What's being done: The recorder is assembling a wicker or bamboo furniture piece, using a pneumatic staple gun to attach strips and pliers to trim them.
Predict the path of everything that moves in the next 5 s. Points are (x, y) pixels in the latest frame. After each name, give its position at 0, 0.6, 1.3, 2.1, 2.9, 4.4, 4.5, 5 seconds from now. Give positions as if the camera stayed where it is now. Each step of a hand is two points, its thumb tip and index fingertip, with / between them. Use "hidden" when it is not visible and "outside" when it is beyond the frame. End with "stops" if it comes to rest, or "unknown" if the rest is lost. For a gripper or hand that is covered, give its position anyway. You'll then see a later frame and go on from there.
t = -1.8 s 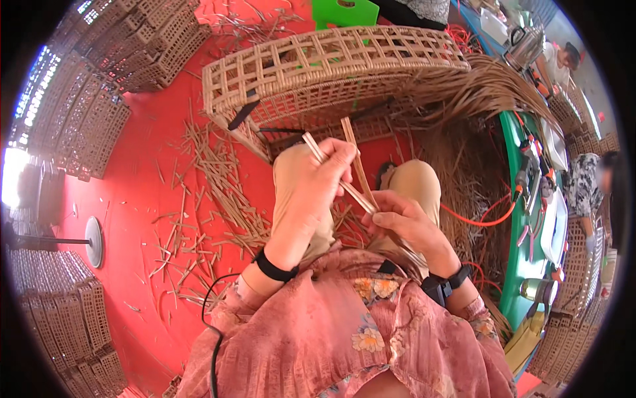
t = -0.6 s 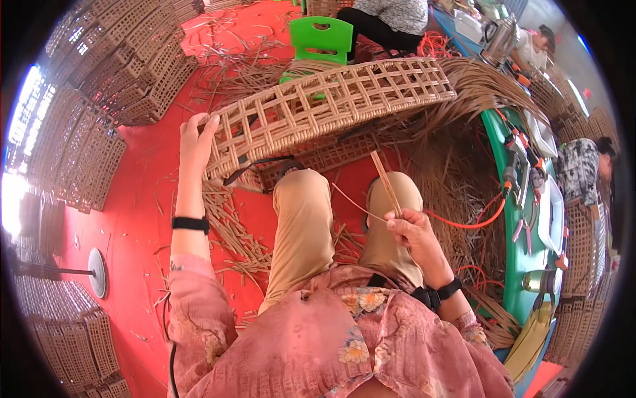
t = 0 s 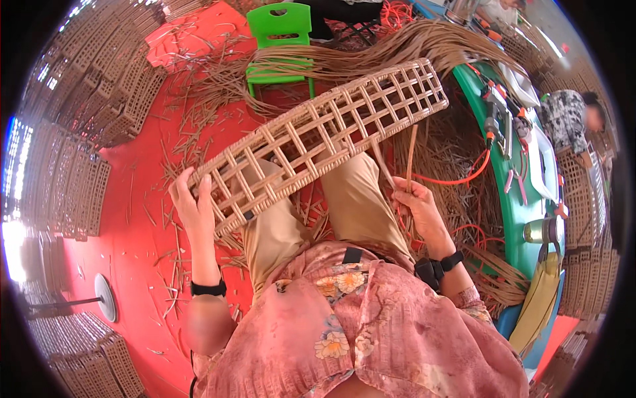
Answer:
woven wicker basket: (318, 141) (340, 142) (355, 137) (355, 130) stops
short wicker strip: (383, 165) (400, 153) hidden hidden hidden hidden hidden hidden
short wicker strip: (410, 159) (418, 146) hidden hidden hidden hidden hidden hidden
left hand: (205, 178)/(190, 169) (211, 154)/(206, 150) (368, 88)/(370, 91) (362, 92)/(364, 95) (362, 101)/(359, 110) (350, 105)/(362, 102) (350, 105)/(361, 103) (356, 105)/(356, 105)
right hand: (397, 193)/(391, 183) (405, 159)/(400, 154) (397, 147)/(392, 150) (389, 137)/(386, 140) (386, 122)/(376, 125) (369, 119)/(365, 115) (367, 123)/(364, 120) (362, 130)/(361, 124)

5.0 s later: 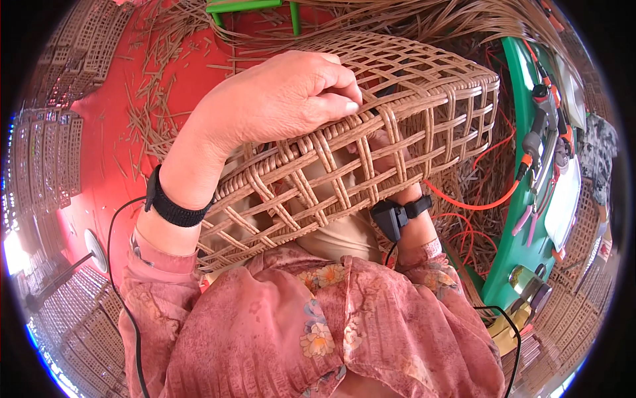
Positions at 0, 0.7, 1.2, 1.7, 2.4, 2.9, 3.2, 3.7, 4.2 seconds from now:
left hand: (345, 111)/(349, 105) (373, 103)/(358, 113) (372, 104)/(355, 114) (368, 105)/(353, 113) (367, 103)/(351, 113) (368, 103)/(354, 113) (366, 104)/(355, 109) (362, 116)/(372, 111) (366, 116)/(363, 111)
right hand: (354, 134)/(354, 120) (374, 123)/(370, 119) (375, 121)/(370, 123) (347, 123)/(344, 129) (351, 122)/(346, 129) (350, 121)/(347, 129) (352, 119)/(348, 127) (347, 119)/(341, 122) (343, 113)/(336, 112)

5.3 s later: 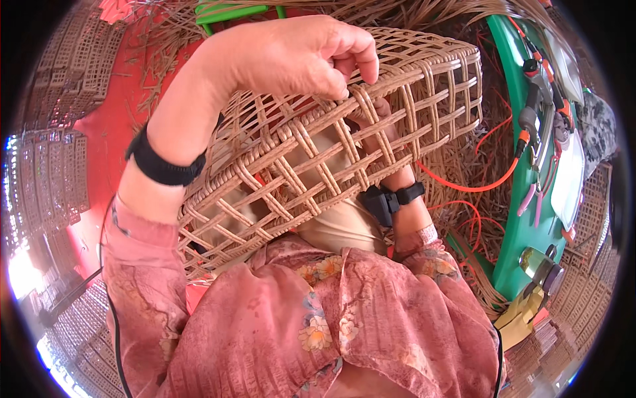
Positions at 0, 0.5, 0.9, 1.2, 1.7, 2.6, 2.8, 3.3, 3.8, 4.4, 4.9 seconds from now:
woven wicker basket: (326, 144) (322, 144) (322, 146) (323, 152) (325, 147) (315, 149) (318, 149) (322, 146) (343, 144) (329, 145) (324, 157)
gray pneumatic staple gun: (535, 99) (535, 99) (535, 99) (535, 99) (535, 99) (535, 99) (535, 99) (535, 99) (535, 99) (540, 97) (572, 168)
short wicker strip: hidden hidden hidden hidden hidden hidden hidden hidden hidden (531, 72) (493, 217)
left hand: (341, 92)/(361, 82) (357, 101)/(364, 93) (360, 96)/(356, 81) (336, 113)/(324, 96) (344, 136)/(339, 119) (341, 99)/(343, 87) (343, 107)/(348, 91) (342, 103)/(345, 89) (335, 104)/(338, 92) (345, 101)/(347, 92) (349, 97)/(351, 88)
right hand: (345, 104)/(336, 96) (346, 109)/(338, 101) (345, 104)/(337, 96) (349, 111)/(343, 100) (361, 116)/(349, 101) (354, 105)/(342, 100) (357, 106)/(345, 99) (367, 111)/(357, 100) (539, 169)/(535, 158) (523, 97)/(535, 104) (555, 188)/(565, 169)

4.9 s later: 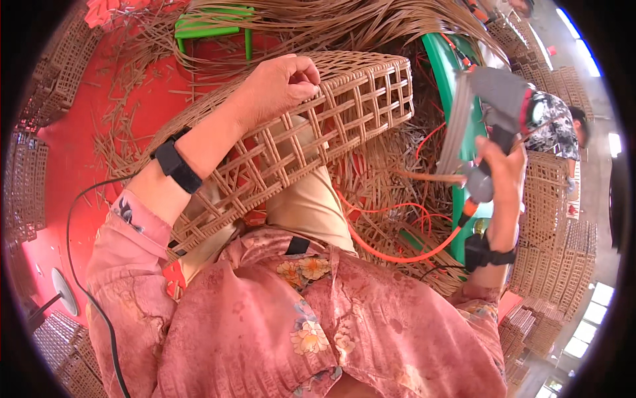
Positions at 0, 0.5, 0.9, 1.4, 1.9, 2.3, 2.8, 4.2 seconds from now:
woven wicker basket: (288, 139) (282, 145) (276, 145) (276, 143) (277, 144) (306, 129) (291, 131) (235, 167)
gray pneumatic staple gun: (492, 119) (405, 128) (391, 122) (385, 127) (402, 121) (481, 111) (472, 90) (469, 90)
short wicker strip: (435, 177) (476, 125) (459, 114) (454, 121) (476, 125) (422, 171) (476, 73) (255, 176)
left hand: (309, 90)/(310, 85) (316, 89)/(315, 86) (318, 89)/(317, 86) (314, 85)/(315, 84) (307, 77)/(313, 80) (320, 92)/(310, 85) (299, 85)/(285, 89) (149, 168)/(149, 157)
right hand: (482, 139)/(489, 127) (397, 175)/(401, 155) (387, 167)/(390, 150) (381, 166)/(389, 154) (393, 160)/(404, 143) (479, 118)/(479, 115) (460, 91)/(468, 99) (276, 207)/(267, 217)

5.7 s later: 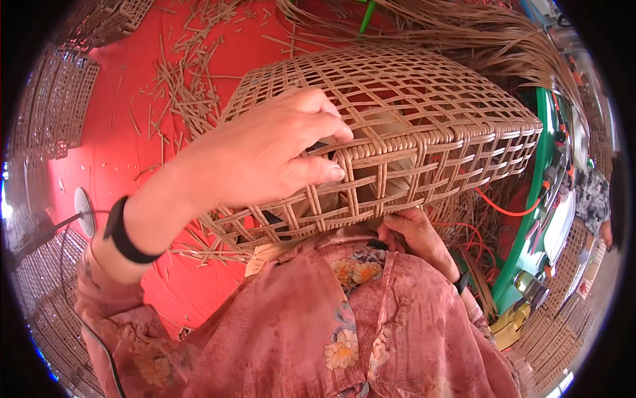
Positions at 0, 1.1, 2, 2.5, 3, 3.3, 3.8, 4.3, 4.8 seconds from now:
woven wicker basket: (373, 144) (362, 123) (361, 121) (360, 122) (360, 127) (360, 132) (357, 136) (354, 136) (360, 139)
left hand: (334, 176)/(341, 134) (333, 86)/(330, 85) (342, 84)/(350, 80) (354, 93)/(346, 89) (351, 89)/(339, 81) (349, 82)/(339, 77) (350, 87)/(344, 80) (345, 92)/(343, 86) (333, 97)/(343, 88)
right hand: (386, 218)/(380, 227) (342, 122)/(335, 130) (331, 130)/(328, 113) (333, 117)/(328, 98) (403, 189)/(404, 181) (384, 164)/(399, 130) (364, 125)/(378, 93) (358, 127)/(380, 110) (366, 118)/(379, 113)

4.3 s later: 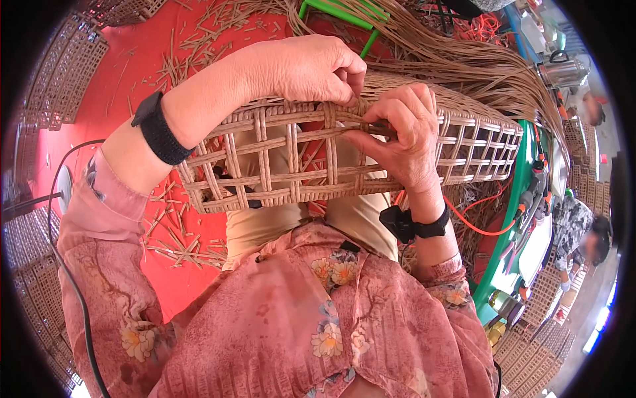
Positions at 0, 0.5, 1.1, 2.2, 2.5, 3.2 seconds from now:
woven wicker basket: (350, 141) (355, 144) (365, 147) (359, 152) (354, 149) (354, 155)
left hand: (347, 103)/(345, 98) (337, 105)/(346, 99) (332, 104)/(355, 95) (327, 100)/(357, 92) (335, 113)/(353, 99) (329, 125)/(347, 110)
right hand: (354, 134)/(375, 121) (361, 127)/(374, 122) (359, 125)/(365, 119) (353, 131)/(357, 122) (373, 208)/(370, 199) (339, 133)/(318, 128)

